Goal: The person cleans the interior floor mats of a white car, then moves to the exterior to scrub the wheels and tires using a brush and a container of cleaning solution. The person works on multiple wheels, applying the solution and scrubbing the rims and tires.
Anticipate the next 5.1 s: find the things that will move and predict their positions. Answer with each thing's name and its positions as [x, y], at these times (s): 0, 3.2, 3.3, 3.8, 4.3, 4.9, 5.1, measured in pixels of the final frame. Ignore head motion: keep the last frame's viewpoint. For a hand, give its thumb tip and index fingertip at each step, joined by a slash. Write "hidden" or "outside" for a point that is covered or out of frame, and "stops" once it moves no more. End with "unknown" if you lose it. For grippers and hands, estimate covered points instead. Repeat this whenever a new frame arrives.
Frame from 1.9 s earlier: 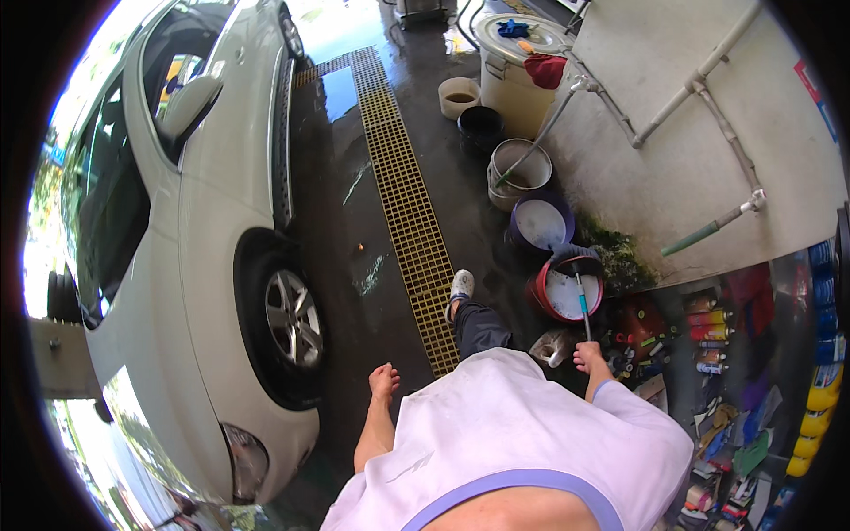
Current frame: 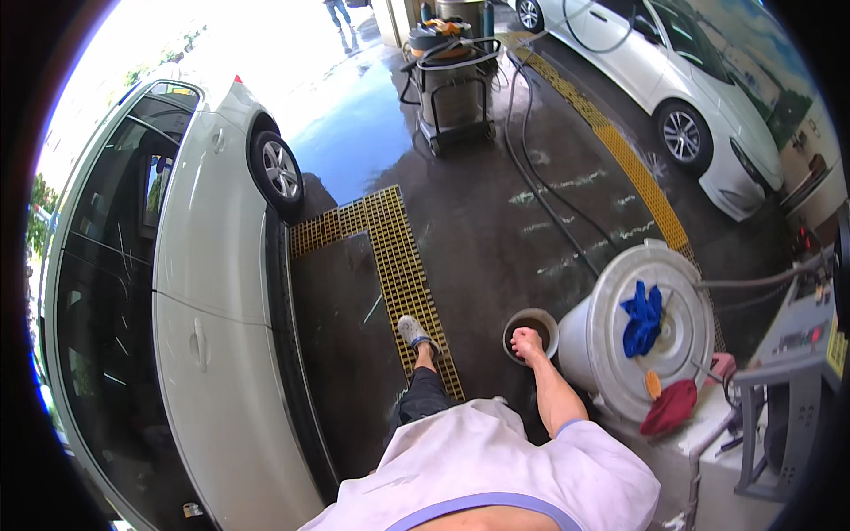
yellow cut-open plastic jug: hidden [410, 55] [410, 55] [410, 55] [410, 55] [396, 45] [376, 37]
red and black tire brush: hidden [413, 65] [413, 65] [413, 65] [413, 65] [404, 50] [385, 36]
left hand: [384, 443]/[387, 446] [333, 50]/[334, 53] [336, 50]/[336, 53] [334, 54]/[332, 58] [400, 53]/[402, 52] [388, 47]/[390, 46] [369, 39]/[369, 39]

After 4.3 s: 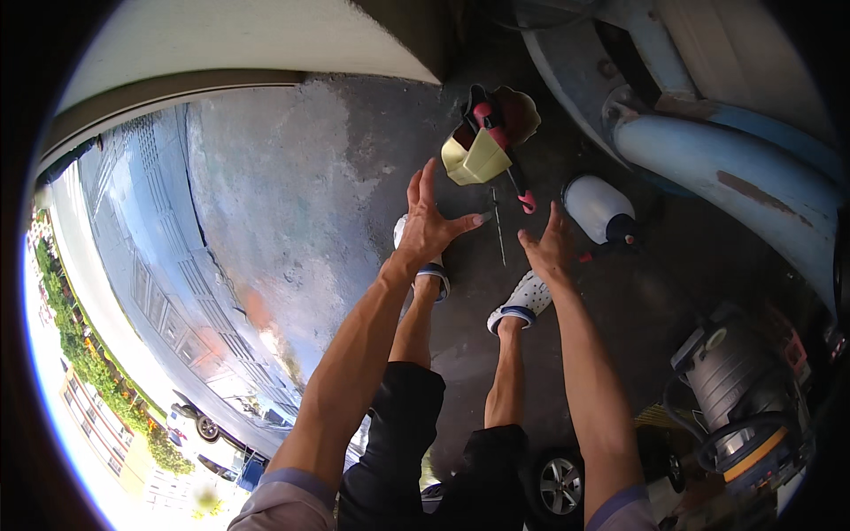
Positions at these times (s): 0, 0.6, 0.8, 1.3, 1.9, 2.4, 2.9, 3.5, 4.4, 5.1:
yellow cut-open plastic jug: [486, 139] [446, 230] [395, 400] outside outside outside outside outside outside outside
red and black tire brush: [501, 146] [503, 208] [468, 389] outside outside outside outside outside outside outside
black car key fob: hidden hidden hidden hidden hidden hidden hidden hidden [176, 524] outside
left hand: [481, 222]/[432, 161] [442, 293]/[427, 272] [414, 441]/[393, 427] outside outside outside outside outside outside/[307, 518] outside
right hand: [521, 233]/[555, 200] [502, 264]/[512, 257] [492, 431]/[503, 411] outside outside outside outside outside outside outside

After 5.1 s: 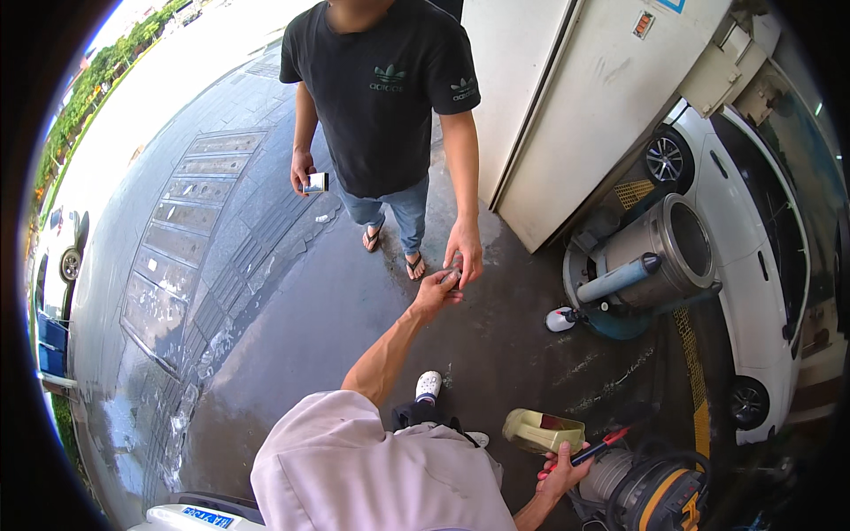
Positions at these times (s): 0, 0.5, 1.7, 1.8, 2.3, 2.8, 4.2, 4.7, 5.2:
yellow cut-open plastic jug: [543, 433] [541, 473] outside outside outside outside hidden hidden hidden
red and black tire brush: [600, 446] [592, 485] outside outside outside outside hidden hidden hidden
black car key fob: [452, 276] [460, 421] hidden hidden hidden hidden hidden hidden hidden
left hand: [454, 272]/[460, 276] [466, 420]/[466, 416] [580, 435]/[576, 433] [599, 448]/[596, 445] [571, 509]/[567, 507] outside outside outside outside
right hand: [567, 442]/[580, 441] [560, 485]/[574, 481] outside outside outside outside unknown

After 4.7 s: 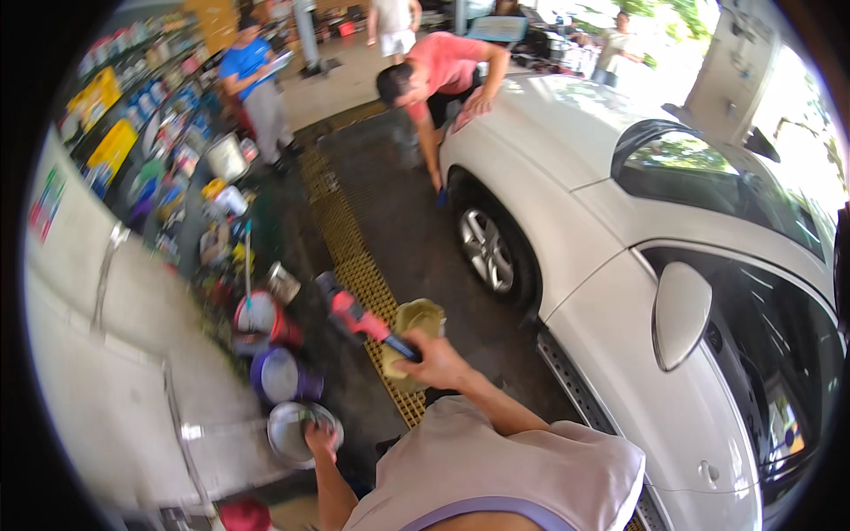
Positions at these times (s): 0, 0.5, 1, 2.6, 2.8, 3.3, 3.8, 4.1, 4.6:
yellow cut-open plastic jug: [413, 333] [318, 185] [292, 150] [250, 122] [252, 120] [248, 116] [243, 119] [245, 118] [260, 110]
red and black tire brush: [368, 323] [290, 186] [294, 126] [250, 112] [252, 111] [249, 110] [249, 107] [250, 108] [268, 102]
left hand: [323, 421]/[320, 415] [328, 363]/[333, 362] [248, 226]/[249, 230] [161, 129]/[157, 133] [163, 124]/[159, 129] [153, 121]/[151, 124] [153, 125]/[152, 126] [157, 111]/[156, 113] [250, 120]/[258, 109]
right hand: [398, 365]/[400, 340] [308, 203]/[313, 194] [296, 143]/[300, 139] [251, 119]/[255, 117] [253, 117]/[257, 115] [248, 115]/[252, 114] [246, 114]/[250, 113] [247, 115]/[251, 113] [258, 112]/[265, 109]

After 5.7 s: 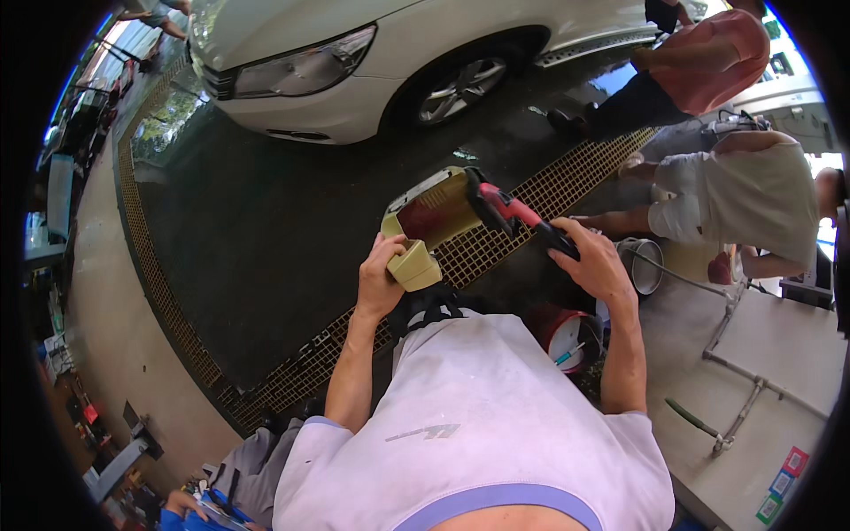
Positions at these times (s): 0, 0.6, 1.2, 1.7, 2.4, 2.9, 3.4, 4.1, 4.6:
yellow cut-open plastic jug: [428, 226] [503, 163] [468, 181] [431, 181] [430, 183] [432, 180] [433, 180] [428, 185] [424, 189]
red and black tire brush: [521, 214] [513, 156] [486, 171] [464, 171] [465, 173] [464, 85] [426, 137] [528, 74] [514, 54]
left hand: [414, 265]/[407, 253] [497, 194]/[496, 180] [471, 202]/[461, 197] [426, 195]/[422, 186] [423, 197]/[419, 188] [423, 196]/[419, 187] [424, 196]/[420, 187] [418, 202]/[415, 193] [415, 209]/[412, 200]
right hand: [557, 255]/[558, 220] [527, 156]/[527, 155] [498, 171]/[504, 177] [475, 170]/[481, 170] [478, 165]/[477, 177] [468, 102]/[465, 87] [450, 139]/[433, 134] [524, 84]/[530, 79] [513, 71]/[521, 63]

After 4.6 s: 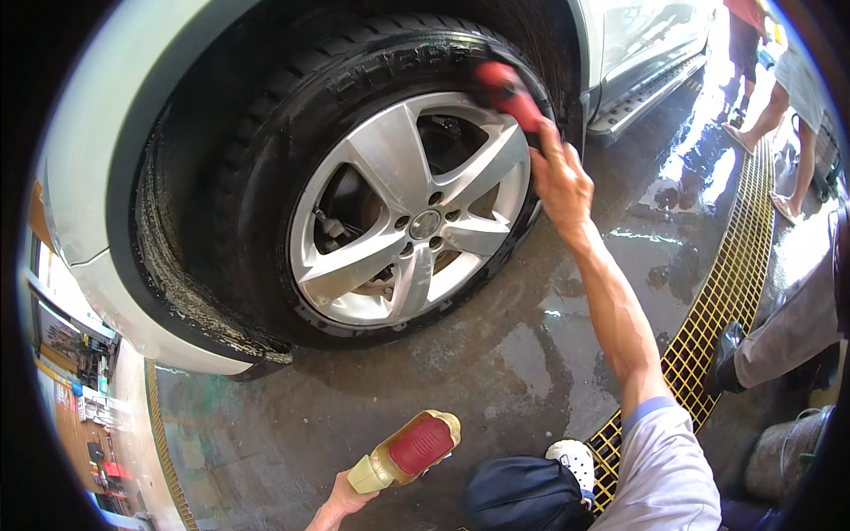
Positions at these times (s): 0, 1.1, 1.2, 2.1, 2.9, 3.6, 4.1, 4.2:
red and black tire brush: [518, 104] [510, 274] [472, 314] [406, 366] [373, 351] [396, 345] [335, 329] [368, 338]
left hand: [382, 489]/[378, 472] [374, 494]/[372, 462] [371, 495]/[370, 461] [389, 480]/[384, 456] stops
right hand: [535, 154]/[543, 121] [508, 314]/[523, 288] [475, 357]/[487, 328] [399, 383]/[404, 375] [416, 369]/[394, 350] [426, 368]/[415, 339] [371, 358]/[361, 322] [405, 356]/[392, 325]

